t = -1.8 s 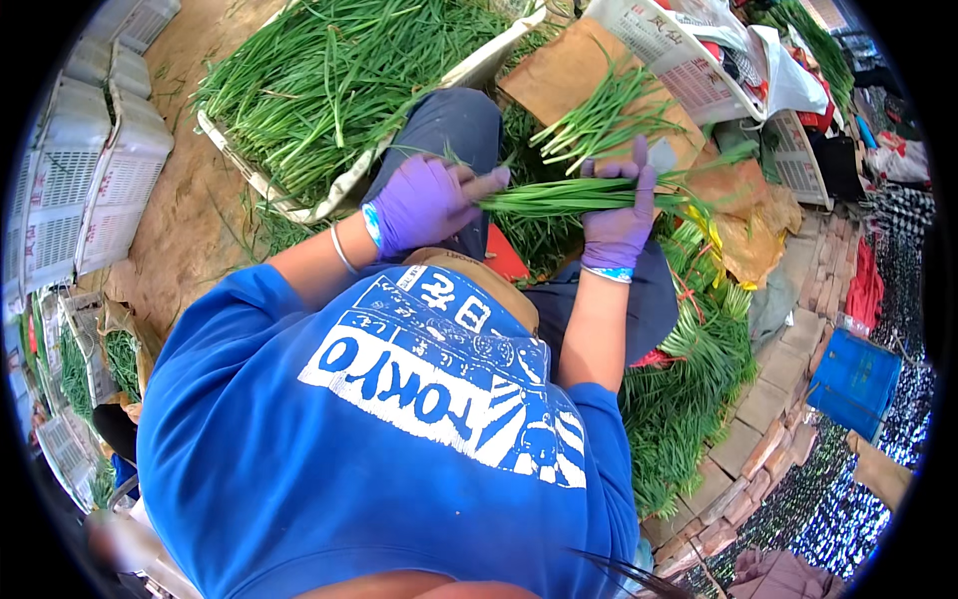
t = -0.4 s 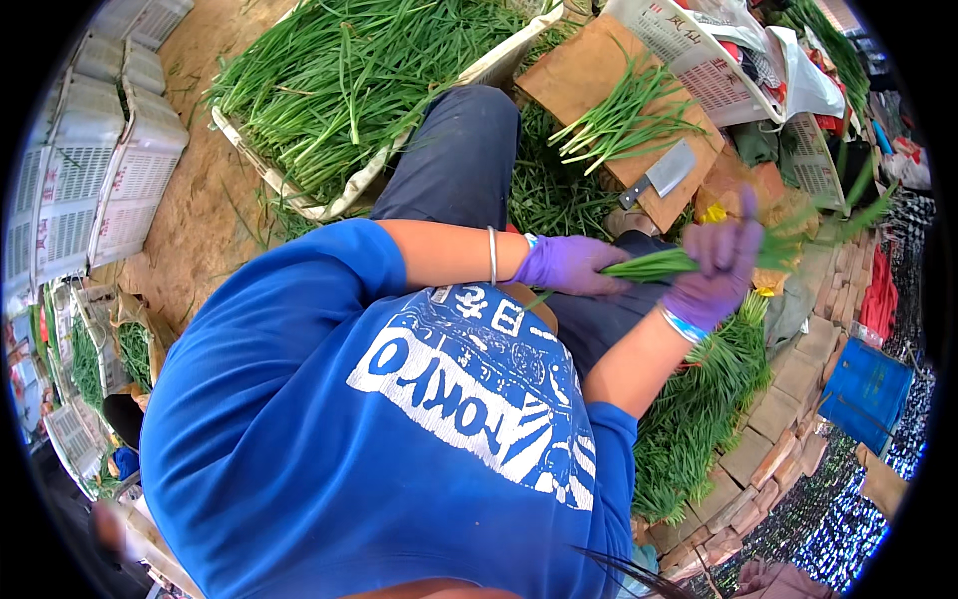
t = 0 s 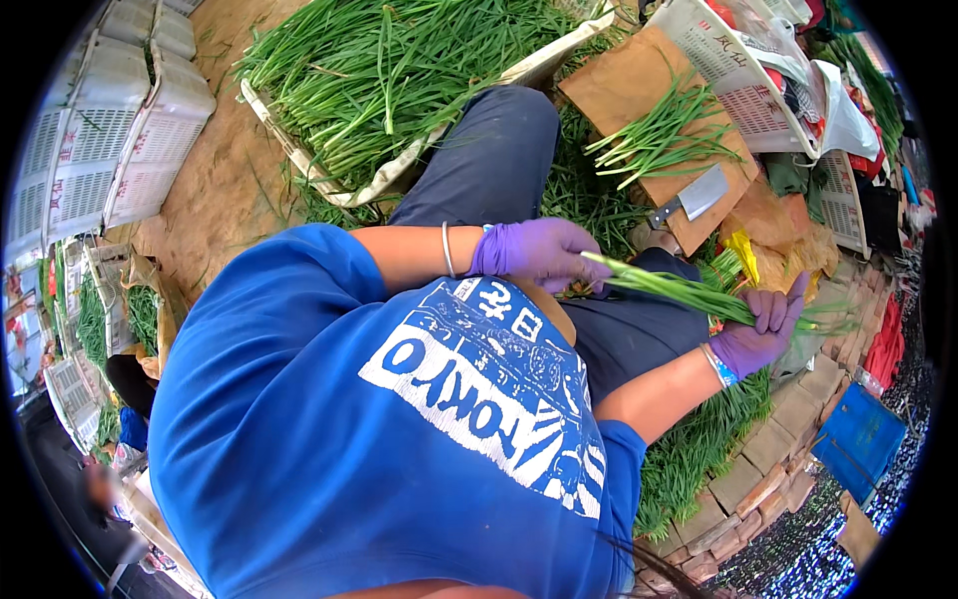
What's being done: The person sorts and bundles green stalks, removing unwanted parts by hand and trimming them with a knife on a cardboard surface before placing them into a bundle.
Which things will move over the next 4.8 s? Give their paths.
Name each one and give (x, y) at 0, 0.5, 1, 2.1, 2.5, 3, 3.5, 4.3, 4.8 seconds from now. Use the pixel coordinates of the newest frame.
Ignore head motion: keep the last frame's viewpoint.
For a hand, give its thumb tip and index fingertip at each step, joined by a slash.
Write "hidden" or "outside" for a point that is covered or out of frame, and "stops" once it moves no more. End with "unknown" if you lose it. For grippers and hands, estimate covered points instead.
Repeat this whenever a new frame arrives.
small bunch of green stalks: (700, 298) (692, 245) (712, 253) (685, 181) (674, 179) (669, 197) hidden hidden hidden
left hand: (597, 273)/(586, 285) (536, 249)/(564, 206) (556, 230)/(562, 227) (507, 181)/(537, 137) (666, 145)/(684, 130) (540, 127)/(538, 124) (415, 132)/(420, 134) (354, 110)/(311, 65) (373, 108)/(348, 54)
right hand: (803, 307)/(807, 272) (769, 221)/(761, 201) (800, 223)/(794, 195) (717, 127)/(710, 113) (656, 158)/(650, 160) (715, 138)/(704, 131) unknown

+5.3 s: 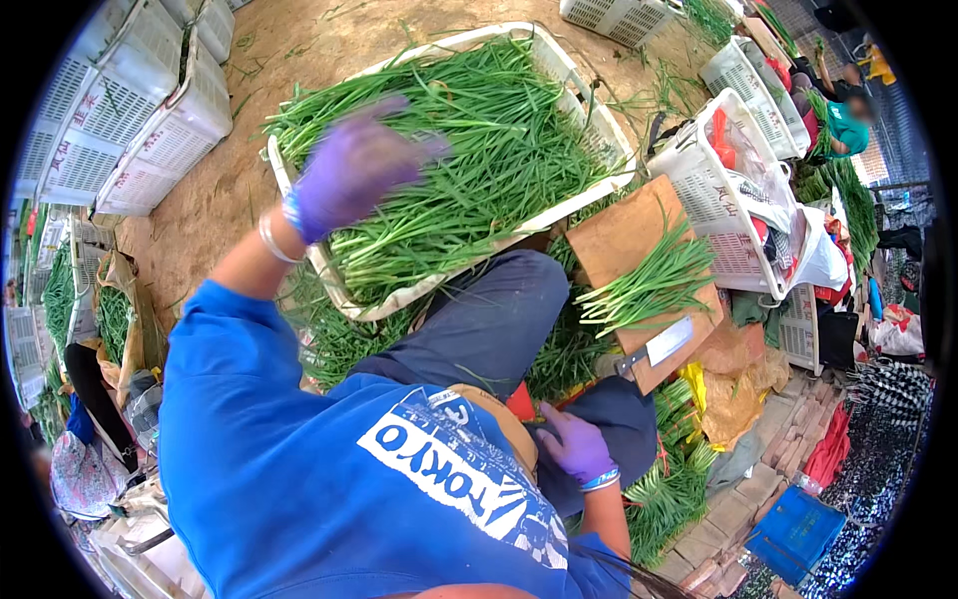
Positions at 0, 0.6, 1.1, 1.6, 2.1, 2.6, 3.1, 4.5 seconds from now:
large bunch of green stalks: hidden hidden (501, 109) (493, 110) outside (510, 210) (675, 422) (715, 474)
left hand: (413, 175)/(442, 155) (526, 126)/(518, 125) (531, 133)/(529, 81) (519, 121)/(514, 77) outside (432, 217)/(436, 127) (533, 346)/(577, 327) (593, 453)/(585, 453)
right hand: (544, 434)/(550, 406) (555, 422)/(560, 402) (540, 415)/(545, 400) (542, 409)/(547, 393) (543, 405)/(550, 381) (672, 260)/(622, 176) (767, 472)/(784, 441) (802, 457)/(801, 448)

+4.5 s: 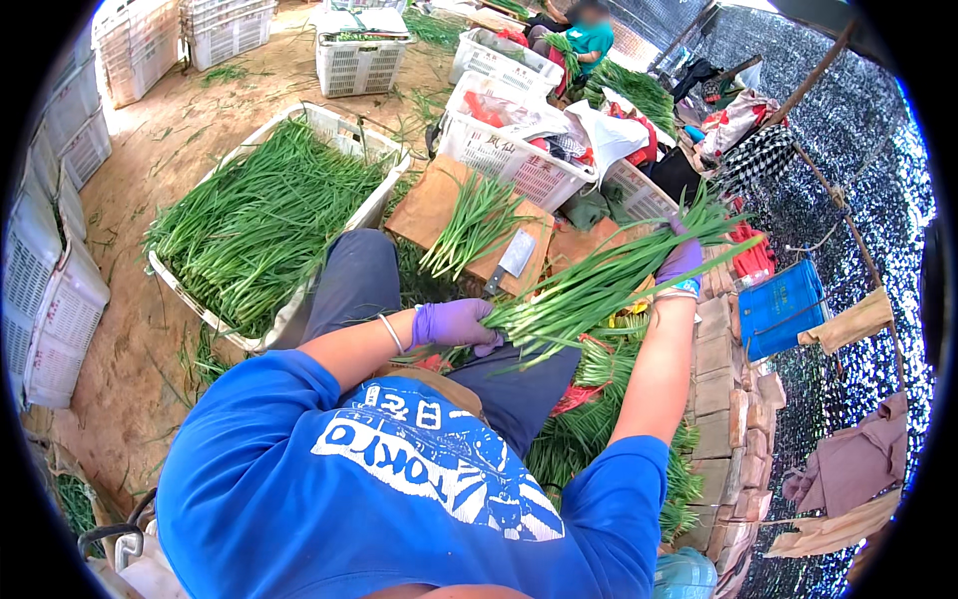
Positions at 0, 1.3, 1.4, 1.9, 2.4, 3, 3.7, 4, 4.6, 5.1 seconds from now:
large bunch of green stalks: (614, 280) (641, 246) (625, 225) (600, 226) (627, 269) (525, 261) (550, 306) (546, 308) (531, 307) (550, 314)
left hand: (501, 343)/(495, 348) (536, 223)/(522, 148) (573, 240)/(559, 127) (513, 312)/(521, 292) (442, 295)/(458, 272) (515, 283)/(521, 284) (405, 273)/(435, 272) (462, 301)/(487, 296) (458, 291)/(472, 287) (377, 240)/(358, 261)
right hand: (676, 216)/(670, 215) (671, 191)/(676, 180) (642, 171)/(650, 158) (653, 159)/(654, 162) (665, 295)/(666, 286) (598, 305)/(590, 292) (617, 328)/(606, 315) (633, 324)/(623, 318) (633, 319)/(622, 311) (631, 341)/(620, 333)

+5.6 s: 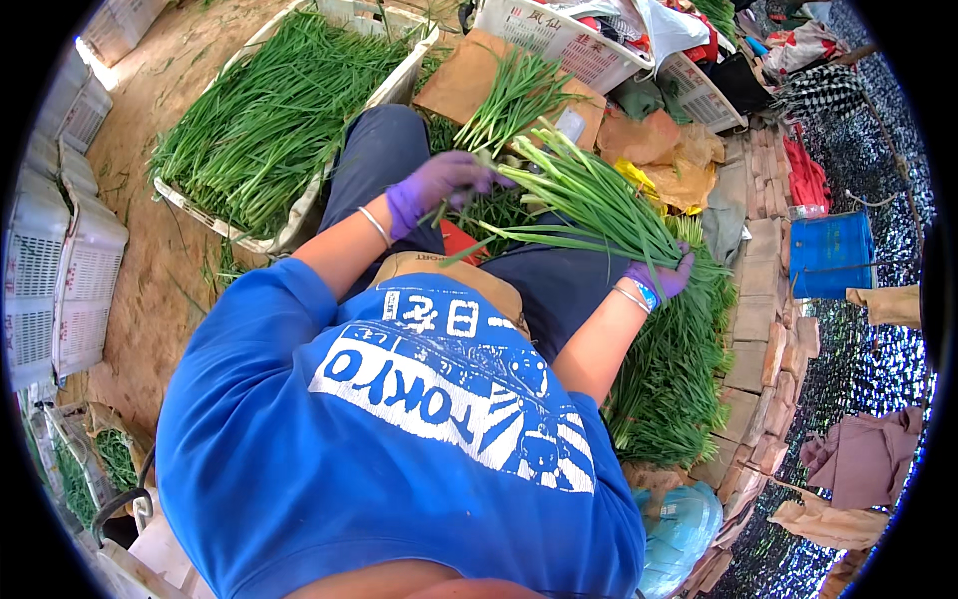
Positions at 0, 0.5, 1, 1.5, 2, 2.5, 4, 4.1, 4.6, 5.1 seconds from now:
large bunch of green stalks: (606, 207) (597, 204) (592, 201) (603, 209) (591, 203) (584, 203) (386, 154) (393, 175) (419, 185) (422, 175)
left hand: (481, 170)/(495, 173) (488, 166)/(505, 151) (520, 207)/(533, 208) (508, 209)/(511, 197) (499, 194)/(511, 180) (489, 181)/(500, 176) (334, 240)/(380, 200) (337, 262)/(384, 221) (374, 269)/(404, 235) (375, 263)/(401, 229)
right hand: (694, 256)/(688, 244) (690, 245)/(684, 236) (682, 243)/(674, 230) (700, 255)/(694, 238) (684, 242)/(676, 230) (680, 238)/(672, 227) (567, 229)/(574, 201) (556, 224)/(564, 191) (482, 215)/(481, 197) (612, 247)/(588, 268)

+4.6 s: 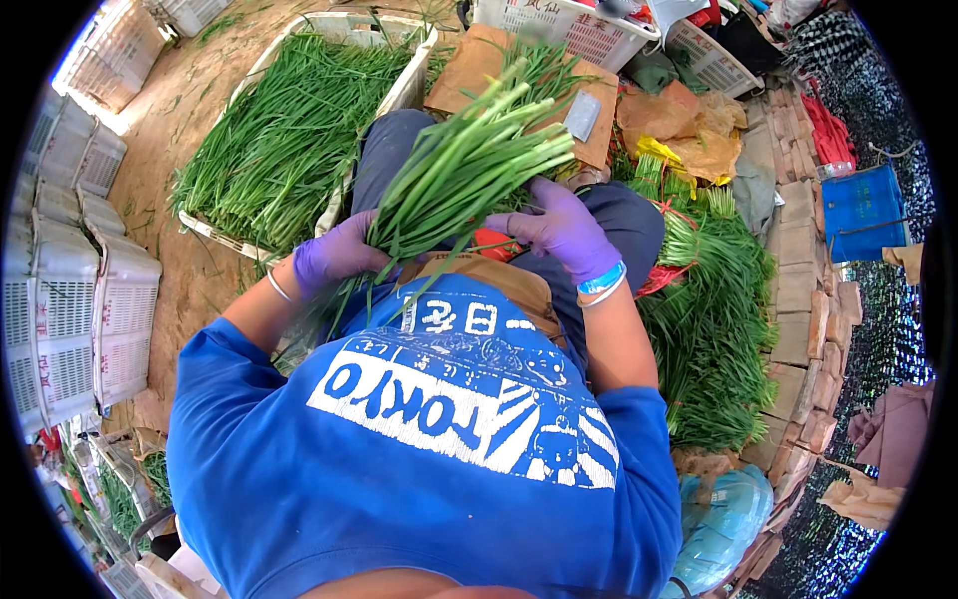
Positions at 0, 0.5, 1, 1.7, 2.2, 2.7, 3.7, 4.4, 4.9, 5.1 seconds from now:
large bunch of green stalks: (437, 187) (439, 177) (480, 167) (449, 177) (457, 166) (482, 180) (482, 190) (484, 205) (493, 215) (491, 215)
left hand: (402, 275)/(429, 238) (403, 269)/(426, 233) (433, 242)/(453, 194) (405, 235)/(425, 213) (404, 225)/(426, 202) (436, 242)/(447, 229) (431, 242)/(445, 230) (428, 249)/(439, 231) (433, 250)/(468, 202) (426, 251)/(467, 202)
right hand: (501, 211)/(500, 192) (637, 230)/(615, 254) (486, 199)/(482, 216) (710, 200)/(687, 220) (538, 188)/(525, 171) (557, 131)/(555, 108) (556, 163)/(550, 156) (576, 172)/(572, 168) (592, 197)/(587, 193) (592, 202)/(585, 204)

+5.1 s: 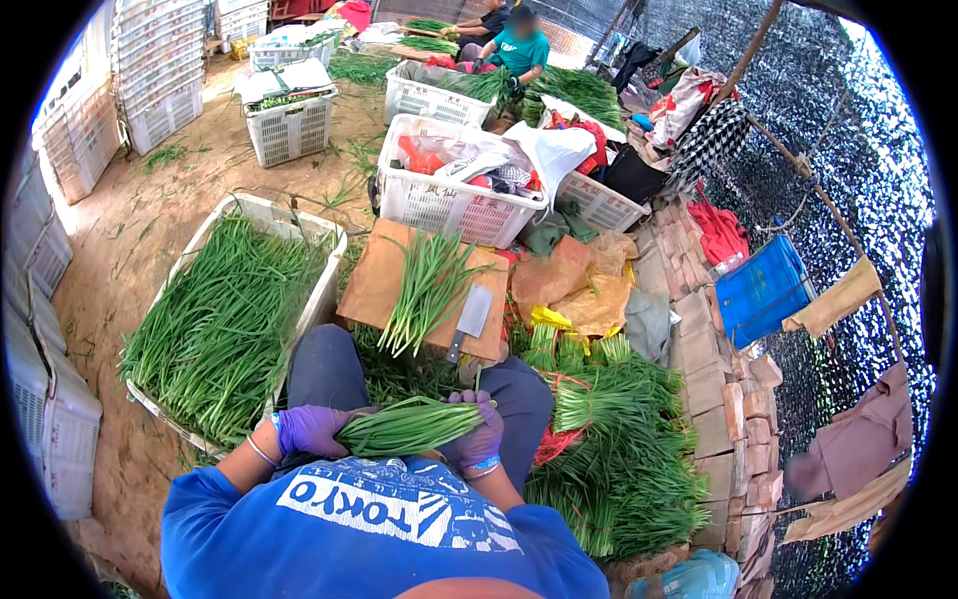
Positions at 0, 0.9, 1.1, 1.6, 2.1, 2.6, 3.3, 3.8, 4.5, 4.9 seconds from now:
large bunch of green stalks: (401, 428) (410, 427) (419, 417) (384, 409) (355, 371) (413, 378) (450, 337) (401, 197) (438, 247) (388, 164)
left hand: (352, 462)/(381, 417) (433, 453)/(434, 359) (436, 443)/(437, 364) (400, 429)/(413, 370) (383, 382)/(381, 324) (434, 398)/(436, 370) (339, 339)/(353, 290) (404, 257)/(399, 207) (346, 296)/(348, 241) (292, 286)/(327, 290)
right hand: (486, 404)/(481, 406) (480, 383)/(470, 382) (499, 373)/(474, 362) (492, 382)/(474, 372) (460, 389)/(442, 382) (479, 342)/(426, 321) (465, 298)/(459, 300) (385, 230)/(402, 197) (433, 191)/(432, 205) (445, 91)/(429, 107)

